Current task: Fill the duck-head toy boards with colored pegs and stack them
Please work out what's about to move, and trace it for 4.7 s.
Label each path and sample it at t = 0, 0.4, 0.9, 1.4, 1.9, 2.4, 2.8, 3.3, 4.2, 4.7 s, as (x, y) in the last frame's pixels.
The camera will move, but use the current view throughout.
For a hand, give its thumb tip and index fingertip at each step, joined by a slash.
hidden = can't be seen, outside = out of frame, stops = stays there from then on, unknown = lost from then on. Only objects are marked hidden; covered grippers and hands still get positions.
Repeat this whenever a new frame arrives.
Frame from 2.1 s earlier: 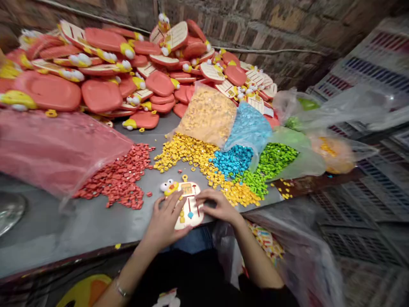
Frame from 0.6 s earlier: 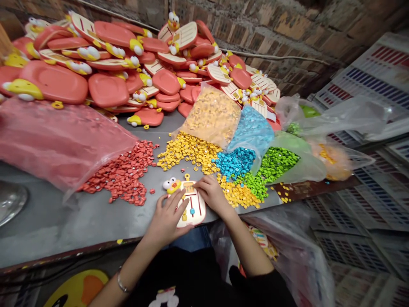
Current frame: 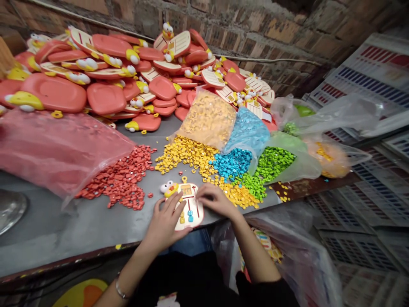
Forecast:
blue peg: hidden hidden (191, 187) (187, 198) (188, 202) (189, 206) (189, 209) stops
blue peg: hidden hidden hidden hidden hidden (193, 187) (194, 197) (189, 204) stops
right hand: (197, 198)/(196, 199) (210, 162)/(206, 164) (193, 189)/(190, 192) (198, 192)/(195, 194) (217, 165)/(213, 164) (195, 189)/(192, 190) (197, 198)/(192, 200) (197, 198)/(194, 194) (200, 184)/(198, 183) (196, 191)/(193, 193)

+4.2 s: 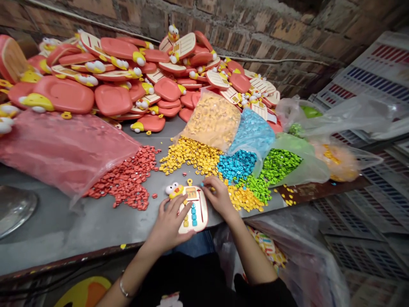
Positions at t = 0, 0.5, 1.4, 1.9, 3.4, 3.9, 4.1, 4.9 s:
green peg: hidden hidden hidden hidden (198, 192) (202, 218) stops
right hand: (204, 186)/(202, 185) (200, 193)/(197, 194) (204, 184)/(198, 184) (256, 180)/(254, 178) (198, 190)/(196, 193) (231, 182)/(227, 182) (233, 180)/(229, 178) (199, 191)/(195, 193)

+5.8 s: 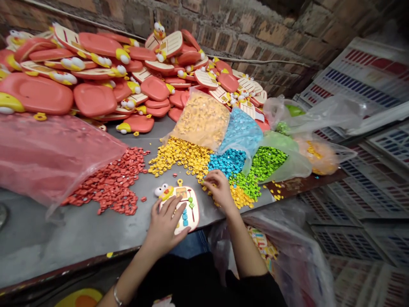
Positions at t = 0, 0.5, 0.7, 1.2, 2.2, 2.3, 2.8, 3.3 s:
green peg: (204, 181) (193, 205) stops
green peg: hidden hidden hidden (192, 191) (191, 203) stops
right hand: (205, 182)/(204, 181) (198, 193)/(198, 195) (228, 184)/(223, 183) (195, 188)/(192, 190) (229, 187)/(228, 188) (227, 189)/(226, 191) (205, 200)/(201, 201) (202, 202)/(200, 205)

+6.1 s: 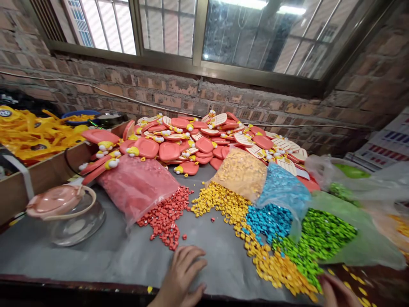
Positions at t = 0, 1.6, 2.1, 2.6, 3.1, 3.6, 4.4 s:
cream duck-head toy board: hidden hidden hidden hidden (202, 170) (209, 258) (212, 252)
right hand: (307, 257)/(304, 250) (200, 160)/(197, 151) (199, 155)/(196, 150) unknown

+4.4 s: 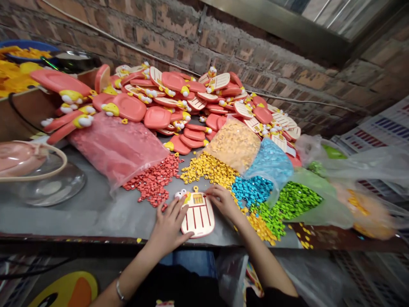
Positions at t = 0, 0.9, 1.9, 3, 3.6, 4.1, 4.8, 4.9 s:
red peg: hidden (190, 209) (189, 231) stops
red peg: hidden hidden (183, 189) (188, 215) (189, 225) stops
red peg: hidden hidden hidden hidden hidden (176, 181) (207, 194) (207, 197)
left hand: (190, 228)/(190, 205) (191, 236)/(187, 203) (191, 238)/(188, 213) (193, 238)/(188, 207) stops
right hand: (207, 195)/(203, 196) (192, 209)/(191, 210) (181, 190)/(180, 190) (187, 217)/(186, 223) (165, 181)/(163, 184) (181, 182)/(174, 183) (208, 194)/(204, 195) (209, 198)/(206, 199)

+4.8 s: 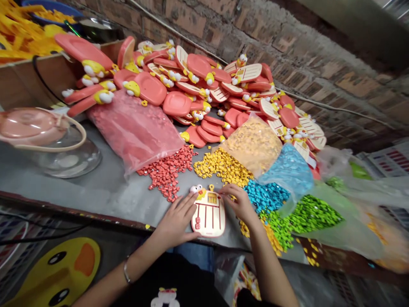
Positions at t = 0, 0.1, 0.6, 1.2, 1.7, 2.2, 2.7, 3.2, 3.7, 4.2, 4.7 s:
red peg: (219, 193) (219, 195) (219, 206) (198, 214) (198, 214) (198, 214) (198, 214) (198, 214) hidden hidden hidden
red peg: hidden hidden hidden hidden (201, 175) (218, 203) (199, 210) (199, 210) hidden hidden hidden
yellow peg: hidden hidden hidden hidden hidden hidden hidden (214, 176) (219, 197) (205, 206) (205, 229)
right hand: (222, 193)/(218, 193) (221, 197)/(217, 197) (219, 206)/(219, 203) (200, 192)/(199, 189) (203, 177)/(200, 176) (220, 205)/(216, 207) (207, 204)/(203, 201) (215, 177)/(211, 178) (220, 200)/(218, 201) (210, 209)/(208, 207) (232, 194)/(228, 194)

